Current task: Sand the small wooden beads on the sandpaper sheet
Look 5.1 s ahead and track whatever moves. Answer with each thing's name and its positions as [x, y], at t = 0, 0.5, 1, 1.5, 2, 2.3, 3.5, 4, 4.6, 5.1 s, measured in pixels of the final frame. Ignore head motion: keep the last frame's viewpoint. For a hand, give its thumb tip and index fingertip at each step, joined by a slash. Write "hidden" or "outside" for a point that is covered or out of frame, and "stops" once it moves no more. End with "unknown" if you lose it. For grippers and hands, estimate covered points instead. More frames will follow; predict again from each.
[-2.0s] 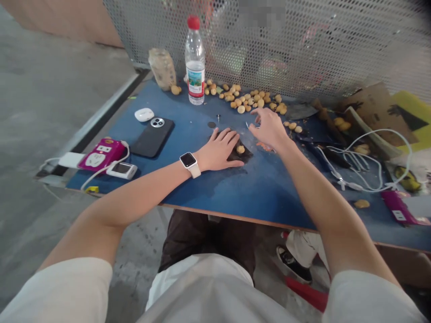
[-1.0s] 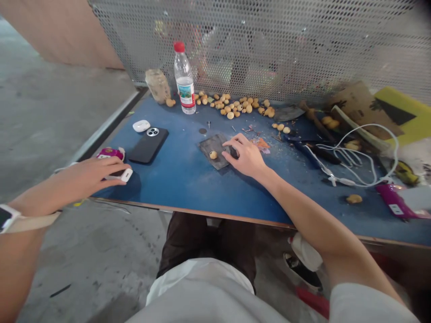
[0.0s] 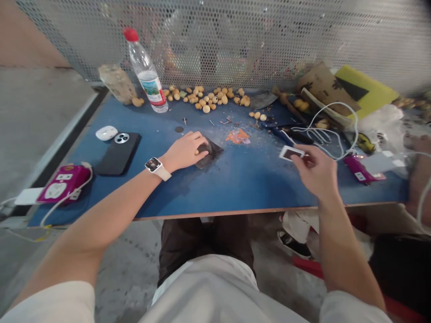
small white device with dark screen: [292, 154] [407, 205] [389, 175] hidden hidden hidden hidden hidden hidden hidden
white cable with inline switch: [328, 133] [328, 133] [328, 133] [328, 133] [328, 133] [332, 135] hidden hidden [328, 148] [328, 148]
left hand: [205, 152]/[206, 149] [206, 153]/[207, 149] [206, 153]/[207, 148] [206, 155]/[208, 145] [198, 154]/[206, 148] [200, 155]/[209, 146] [200, 155]/[206, 148] [200, 155]/[205, 150] [201, 155]/[205, 140] [204, 155]/[208, 133]
right hand: [290, 157]/[291, 151] [391, 201]/[394, 191] [374, 176]/[380, 170] [292, 178]/[296, 168] [210, 152]/[210, 151] [262, 137]/[274, 119] unknown

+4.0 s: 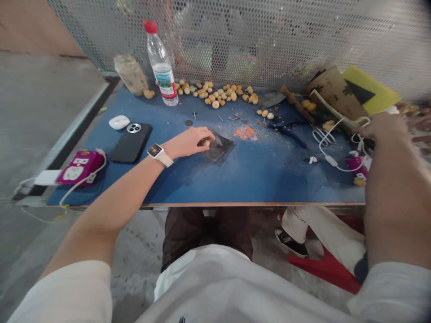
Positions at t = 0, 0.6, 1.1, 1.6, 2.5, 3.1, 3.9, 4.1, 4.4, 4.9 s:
wooden bead: [207, 143] [206, 143] [214, 144] [222, 142] [219, 142] [217, 145] [216, 142] [220, 149] [217, 143] [226, 148]
left hand: [207, 148]/[212, 144] [208, 148]/[213, 133] [212, 148]/[217, 126] [218, 160]/[216, 137] stops

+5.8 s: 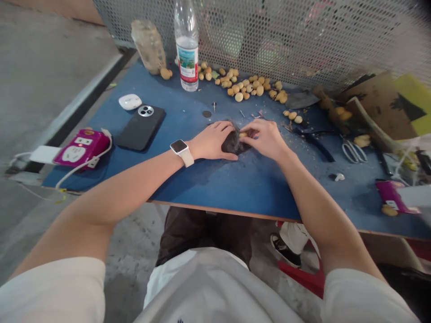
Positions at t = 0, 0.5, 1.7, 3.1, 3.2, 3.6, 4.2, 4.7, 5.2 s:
wooden bead: [242, 135] [248, 138] [238, 143] [237, 148] [238, 141] [234, 151] [233, 145] stops
dark sandpaper sheet: [233, 141] [234, 142] [230, 149] stops
right hand: [239, 141]/[240, 139] [245, 144]/[245, 141] [237, 147]/[234, 145] [232, 151]/[234, 148] [233, 149]/[235, 146] [231, 151]/[232, 147] [230, 148]/[230, 145] [231, 145]/[231, 143] [233, 150]/[232, 148]

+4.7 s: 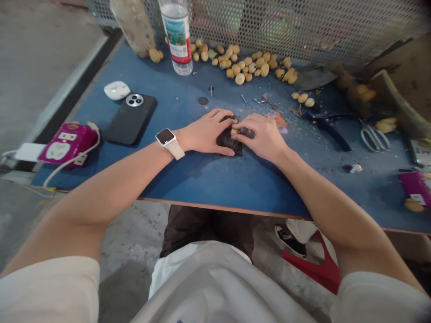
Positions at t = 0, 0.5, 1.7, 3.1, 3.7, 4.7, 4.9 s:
wooden bead: [234, 132] [235, 135] [239, 127] [238, 122] [242, 137] [242, 130] [241, 130]
dark sandpaper sheet: [230, 140] [229, 139] [230, 139] [229, 132] stops
left hand: [233, 156]/[238, 125] [233, 156]/[238, 125] [233, 156]/[239, 123] [232, 147]/[232, 119] stops
right hand: [231, 135]/[230, 133] [233, 141]/[232, 138] [236, 130]/[236, 127] [236, 128]/[230, 126] [239, 137]/[232, 136] stops

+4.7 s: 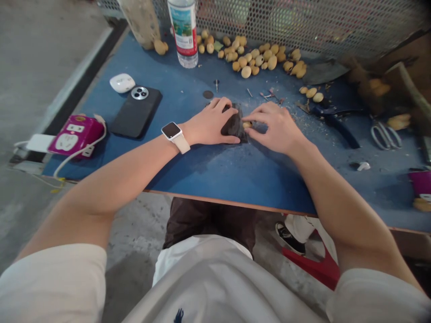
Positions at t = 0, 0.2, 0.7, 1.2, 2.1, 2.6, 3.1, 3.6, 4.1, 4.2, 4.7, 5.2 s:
wooden bead: [246, 125] [246, 125] [245, 131] [245, 125] [244, 129] [242, 133] [244, 134] [240, 136] [240, 123] [241, 124] [243, 131] [242, 127]
right hand: [245, 129]/[238, 123] [245, 129]/[237, 124] [244, 131]/[234, 129] [244, 129]/[233, 126] [243, 133]/[236, 128] [242, 137]/[236, 133] [241, 137]/[237, 135] [238, 137]/[235, 135] [236, 127]/[238, 128] [236, 128]/[239, 129] [235, 132]/[243, 133] [238, 131]/[245, 132]

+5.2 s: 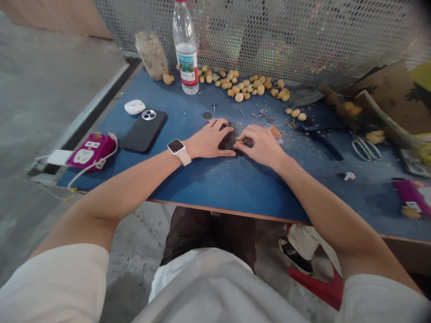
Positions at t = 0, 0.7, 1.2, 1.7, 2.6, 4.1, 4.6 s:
wooden bead: [238, 143] [239, 147] [260, 180] stops
black rotary tool: hidden [343, 137] hidden hidden [345, 102] [249, 138] [249, 141]
white cable with inline switch: hidden [373, 142] [373, 142] [361, 133] [312, 94] [275, 119] [278, 130]
white charger plug: hidden hidden hidden hidden hidden [351, 114] [304, 116]
left hand: [235, 155]/[234, 131] [234, 155]/[234, 132] [235, 154]/[234, 131] [234, 154]/[233, 131] [233, 154]/[235, 130] [236, 143]/[239, 134] [230, 134]/[232, 133]
right hand: [236, 146]/[241, 146] [236, 149]/[234, 148] [298, 114]/[308, 107] [326, 138]/[333, 145] [302, 93]/[311, 98] [243, 138]/[243, 132] [328, 116]/[333, 111]

